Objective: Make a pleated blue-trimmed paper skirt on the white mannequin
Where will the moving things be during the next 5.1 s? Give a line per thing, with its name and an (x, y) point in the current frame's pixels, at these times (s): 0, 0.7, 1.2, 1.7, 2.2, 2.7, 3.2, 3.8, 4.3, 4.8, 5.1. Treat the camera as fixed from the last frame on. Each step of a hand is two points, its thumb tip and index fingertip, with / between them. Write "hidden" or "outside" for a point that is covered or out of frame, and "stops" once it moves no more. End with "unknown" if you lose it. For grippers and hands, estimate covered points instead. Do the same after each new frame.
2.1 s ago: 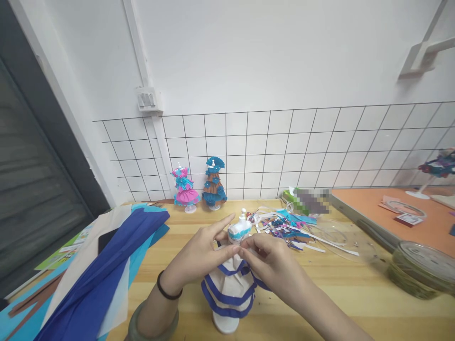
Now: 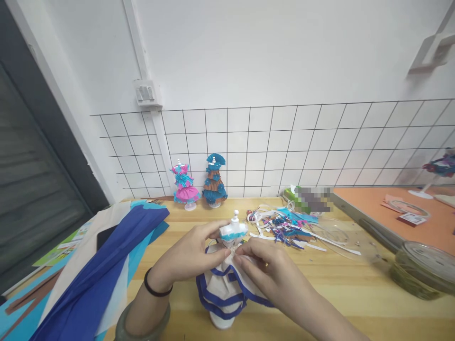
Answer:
cream paper strip with blue trim: (237, 271) (231, 265) (233, 264) (234, 262) (232, 248) (234, 245) (238, 252) (237, 263) (237, 263) (233, 265) (229, 263)
left hand: (228, 251)/(235, 221) (226, 250)/(240, 221) (230, 249)/(239, 222) (232, 245)/(239, 226) (229, 236)/(229, 213) (226, 235)/(221, 205) (229, 236)/(225, 203) (236, 243)/(234, 208) (233, 247)/(235, 210) stops
right hand: (240, 257)/(235, 265) (238, 253)/(235, 260) (239, 248)/(242, 255) (239, 247)/(242, 250) (236, 258)/(227, 255) (235, 267)/(226, 272) (250, 243)/(245, 242) (239, 245)/(239, 243) (242, 245)/(243, 250) (240, 258)/(243, 265) (240, 260)/(239, 272)

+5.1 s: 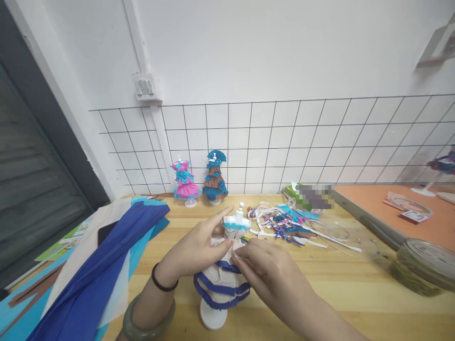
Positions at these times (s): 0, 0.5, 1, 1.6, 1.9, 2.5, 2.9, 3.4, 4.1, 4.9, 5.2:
white mannequin with tiered paper dress: (225, 269) (231, 254) (234, 254) (233, 255) (234, 255) (234, 257) stops
cream paper strip with blue trim: (230, 259) (236, 246) (236, 247) (235, 247) (238, 247) (237, 250) (239, 250) (239, 250) (243, 250) stops
left hand: (232, 241)/(234, 206) (235, 231)/(233, 199) (238, 230)/(236, 204) (237, 232)/(238, 207) (238, 232)/(239, 208) (238, 233)/(236, 203) (238, 235)/(241, 210) (238, 234)/(242, 213) (245, 238)/(245, 215) (240, 236)/(231, 197) (240, 236)/(246, 217)
right hand: (241, 255)/(240, 267) (245, 248)/(240, 252) (245, 242)/(239, 245) (243, 243)/(237, 249) (246, 238)/(240, 247) (241, 241)/(237, 250) (247, 238)/(242, 246) (245, 242)/(239, 248) (247, 236)/(247, 243) (250, 234)/(250, 242) (248, 243)/(253, 245)

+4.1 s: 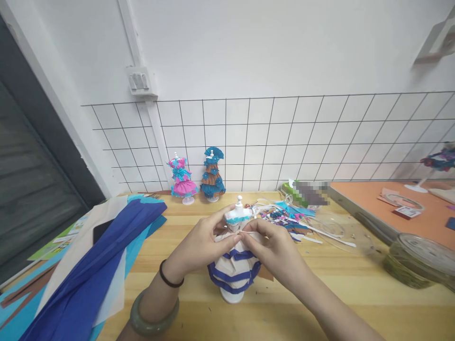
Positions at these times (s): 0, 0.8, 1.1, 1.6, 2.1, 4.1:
white mannequin with tiered paper dress: (234, 256) (234, 256) (233, 255) (235, 260) (231, 255) (230, 247)
cream paper strip with blue trim: (240, 247) (243, 248) (242, 250) (247, 255) (252, 259) (248, 245)
left hand: (242, 236)/(242, 212) (236, 233)/(228, 194) (237, 233)/(243, 214) (236, 241)/(241, 210) (232, 236)/(234, 207) (228, 225)/(224, 198)
right hand: (244, 234)/(244, 240) (247, 232)/(247, 239) (244, 240)/(249, 242) (249, 249)/(251, 249) (257, 228)/(252, 244) (322, 292)/(302, 286)

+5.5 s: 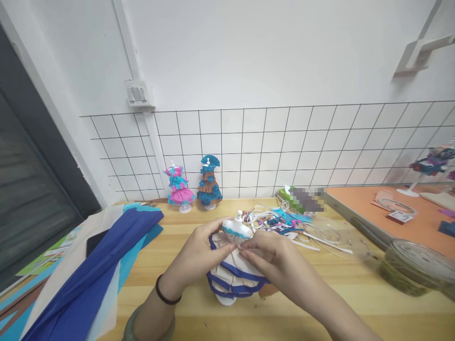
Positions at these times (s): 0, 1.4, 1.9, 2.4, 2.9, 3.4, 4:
right hand: (245, 251)/(238, 258) (243, 244)/(252, 255) (248, 251)/(251, 259) (246, 251)/(244, 259) (245, 253)/(237, 261) (243, 250)/(243, 258) (245, 248)/(246, 258)

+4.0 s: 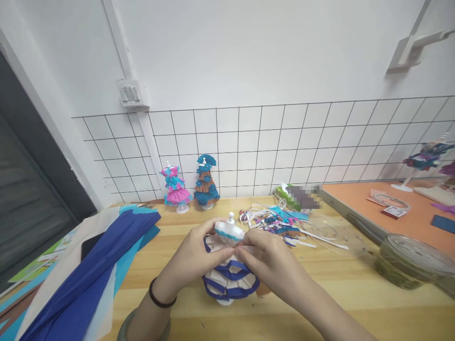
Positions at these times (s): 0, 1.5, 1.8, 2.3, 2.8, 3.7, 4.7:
left hand: (234, 248)/(232, 226) (232, 249)/(225, 213) (230, 246)/(221, 210) (229, 249)/(222, 207) (228, 247)/(226, 211) (235, 248)/(226, 222) (226, 248)/(220, 207)

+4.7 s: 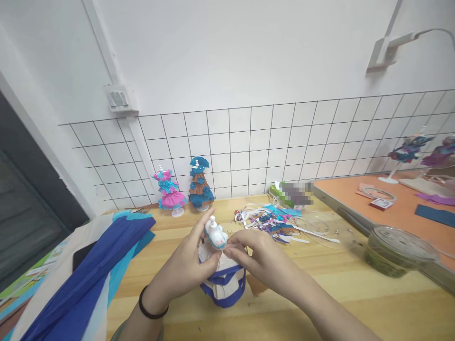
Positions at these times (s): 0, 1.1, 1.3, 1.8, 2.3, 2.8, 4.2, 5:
white mannequin with tiered paper dress: (221, 262) (221, 263) (220, 263) (220, 264) (221, 262) (219, 257) (221, 250) (219, 249)
cream paper strip with blue trim: (225, 263) (223, 265) (222, 265) (221, 266) (223, 263) (220, 261) (224, 254) (222, 252)
left hand: (218, 250)/(211, 209) (220, 251)/(212, 209) (220, 251)/(211, 207) (225, 253)/(214, 211) (223, 251)/(214, 214) (218, 245)/(208, 207) (218, 240)/(215, 209) (218, 240)/(213, 207)
right hand: (228, 249)/(227, 257) (227, 252)/(229, 259) (227, 251)/(229, 259) (227, 249)/(230, 257) (229, 250)/(232, 255) (229, 250)/(231, 259) (226, 242)/(227, 248) (227, 240)/(226, 246)

